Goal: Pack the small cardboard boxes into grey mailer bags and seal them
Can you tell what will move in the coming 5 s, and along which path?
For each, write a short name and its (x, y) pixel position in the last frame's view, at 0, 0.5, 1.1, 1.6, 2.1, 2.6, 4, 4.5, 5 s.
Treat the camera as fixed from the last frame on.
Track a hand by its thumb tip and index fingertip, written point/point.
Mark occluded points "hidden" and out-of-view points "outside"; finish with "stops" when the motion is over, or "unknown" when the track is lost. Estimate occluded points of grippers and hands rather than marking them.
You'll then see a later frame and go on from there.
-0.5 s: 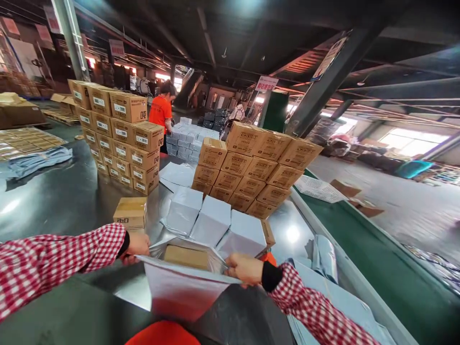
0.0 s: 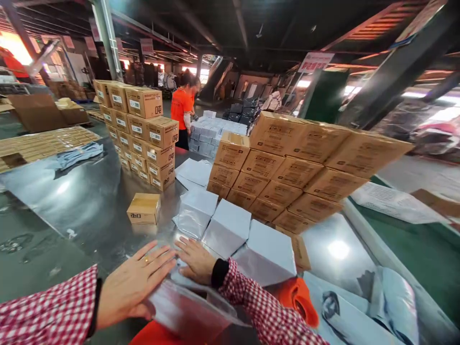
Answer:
grey mailer bag: (188, 302) (194, 288) (183, 286) (178, 281) (176, 280) (178, 286) (178, 285) (185, 282) (193, 281)
left hand: (149, 327)/(177, 269) (176, 265)/(170, 265) (161, 266)/(157, 261) (158, 246)/(157, 255) (151, 258)/(150, 256) (146, 260)/(151, 251) (151, 247)/(149, 242) (180, 311)/(191, 279) (183, 296)/(192, 265)
right hand: (182, 268)/(175, 251) (229, 255)/(206, 267) (219, 266)/(217, 275) unknown

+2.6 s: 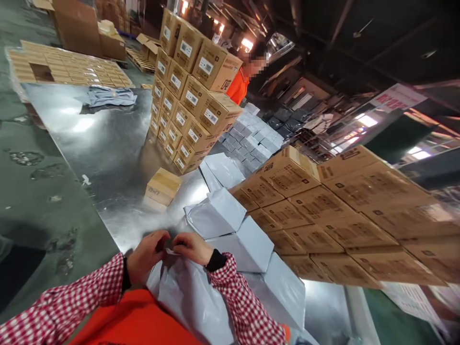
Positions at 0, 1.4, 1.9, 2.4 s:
grey mailer bag: (191, 298) (189, 294) (196, 294) (203, 295)
left hand: (161, 252)/(168, 243) (172, 243)/(170, 234) (186, 325)/(203, 294) (191, 307)/(205, 277)
right hand: (171, 251)/(169, 251) (181, 232)/(183, 236) (204, 226)/(209, 233) (290, 331)/(284, 324)

